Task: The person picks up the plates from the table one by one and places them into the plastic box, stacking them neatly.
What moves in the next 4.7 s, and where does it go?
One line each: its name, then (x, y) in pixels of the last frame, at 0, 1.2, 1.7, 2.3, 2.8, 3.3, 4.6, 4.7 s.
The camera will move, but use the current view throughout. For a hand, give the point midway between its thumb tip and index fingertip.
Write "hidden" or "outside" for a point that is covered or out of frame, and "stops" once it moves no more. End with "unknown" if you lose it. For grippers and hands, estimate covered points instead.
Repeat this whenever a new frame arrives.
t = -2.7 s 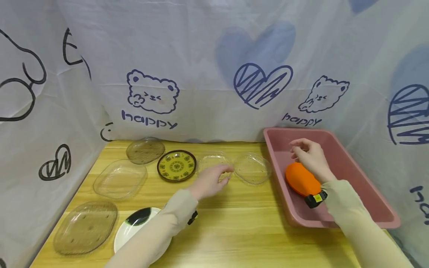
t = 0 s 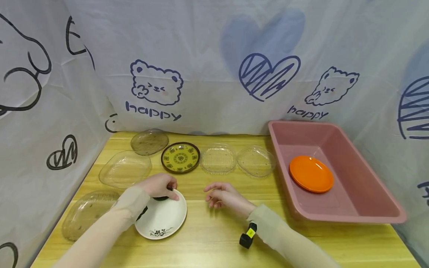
white plate with dark green patch and floral print: (161, 214) (190, 212) (200, 203) (208, 194) (216, 185) (222, 179) (228, 175) (228, 175)
left hand: (176, 192) (192, 188) (198, 182) (201, 176) (206, 167) (207, 164) (212, 166) (212, 165)
right hand: (206, 190) (219, 181) (225, 180) (234, 179) (237, 174) (239, 168) stops

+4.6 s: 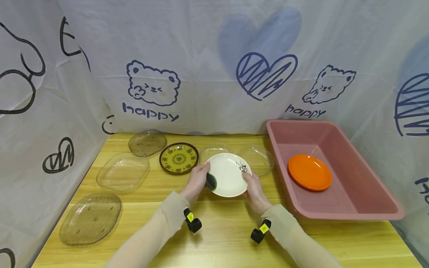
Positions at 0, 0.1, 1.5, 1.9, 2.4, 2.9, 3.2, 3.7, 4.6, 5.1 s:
white plate with dark green patch and floral print: (227, 175) (227, 175) (240, 162) (252, 153) (275, 146) (301, 143) (308, 145) (315, 148) (318, 157) (316, 162)
left hand: (211, 166) (211, 165) (216, 158) (228, 156) (246, 156) (262, 157) (271, 161) (286, 175) (290, 185) (290, 185)
right hand: (238, 169) (238, 169) (252, 161) (264, 151) (287, 144) (311, 142) (317, 144) (324, 148) (322, 153) unknown

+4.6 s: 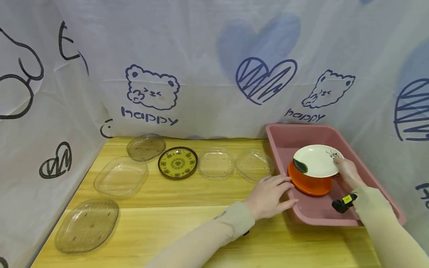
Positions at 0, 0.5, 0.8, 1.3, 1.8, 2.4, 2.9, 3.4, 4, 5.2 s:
white plate with dark green patch and floral print: (318, 161) (316, 166) (315, 169) (313, 171) (313, 172) (312, 174) stops

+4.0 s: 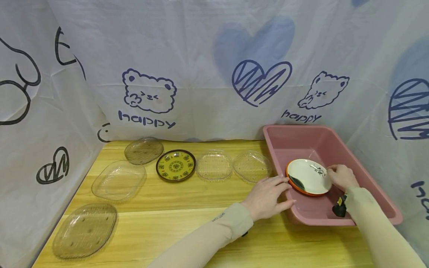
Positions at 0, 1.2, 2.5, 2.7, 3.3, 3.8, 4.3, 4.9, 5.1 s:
yellow patterned plate with brown rim: (176, 165) (176, 165) (176, 165) (176, 165) (176, 165) (176, 166) (177, 173) (176, 180) (176, 180)
left hand: (287, 191) (270, 174) (182, 152) (176, 155) (171, 161) (171, 163) (170, 169) (166, 173) (163, 172)
right hand: (320, 167) (307, 148) (233, 149) (226, 156) (217, 166) (215, 171) (214, 173) (213, 176) (213, 176)

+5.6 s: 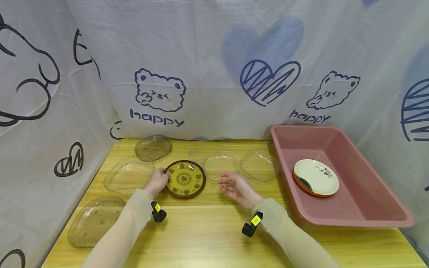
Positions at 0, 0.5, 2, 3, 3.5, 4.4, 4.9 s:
yellow patterned plate with brown rim: (184, 179) (185, 182) (204, 173) (225, 177) (227, 179) (229, 179) (230, 174)
left hand: (170, 169) (171, 169) (191, 159) (211, 162) (213, 164) (211, 162) (209, 158)
right hand: (221, 175) (221, 176) (232, 173) (235, 168) (235, 174) (236, 173) (240, 170)

